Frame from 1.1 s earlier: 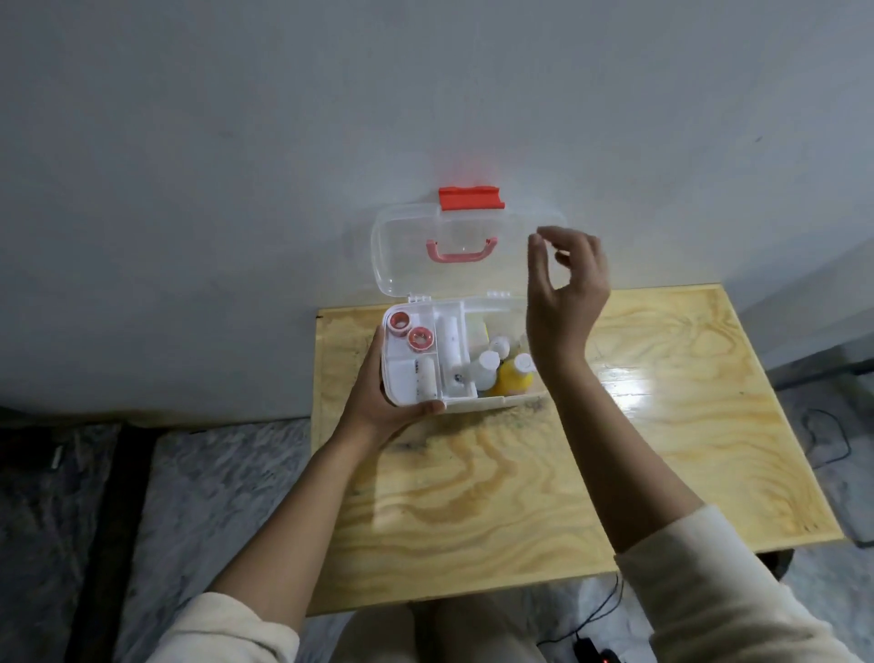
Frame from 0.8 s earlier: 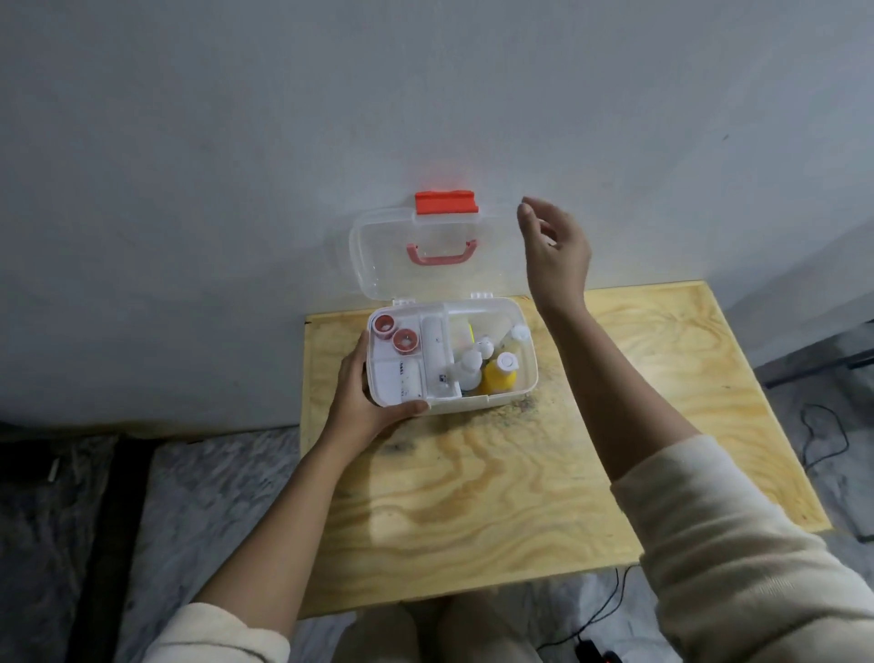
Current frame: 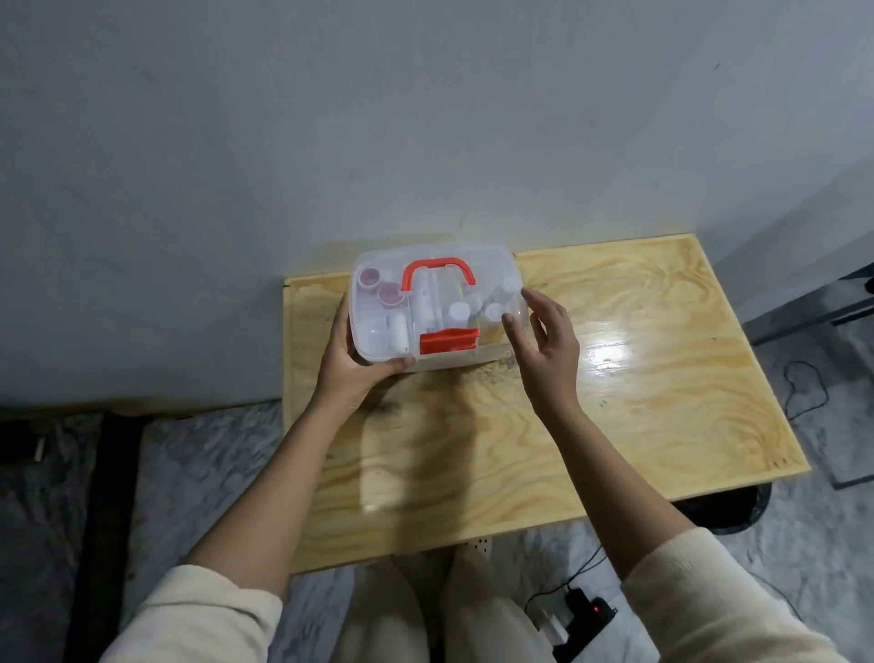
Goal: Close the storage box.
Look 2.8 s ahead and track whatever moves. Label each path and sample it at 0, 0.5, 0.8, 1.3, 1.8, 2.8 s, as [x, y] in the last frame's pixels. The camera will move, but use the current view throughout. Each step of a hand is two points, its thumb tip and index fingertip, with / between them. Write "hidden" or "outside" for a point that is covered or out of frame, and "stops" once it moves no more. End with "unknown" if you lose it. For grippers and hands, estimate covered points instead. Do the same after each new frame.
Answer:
clear plastic storage box with red handle and latch: [437, 309] [435, 308] [437, 307] [439, 305] [450, 305] [507, 268]
left hand: [419, 361]/[371, 295] [413, 324]/[349, 281] [412, 327]/[351, 283] [412, 327]/[356, 277] [424, 327]/[366, 277] [482, 286]/[429, 241]
right hand: [507, 314]/[519, 290] [474, 311]/[486, 280] [466, 333]/[481, 285] [456, 351]/[480, 289] [477, 309]/[532, 266] [542, 265]/[581, 224]

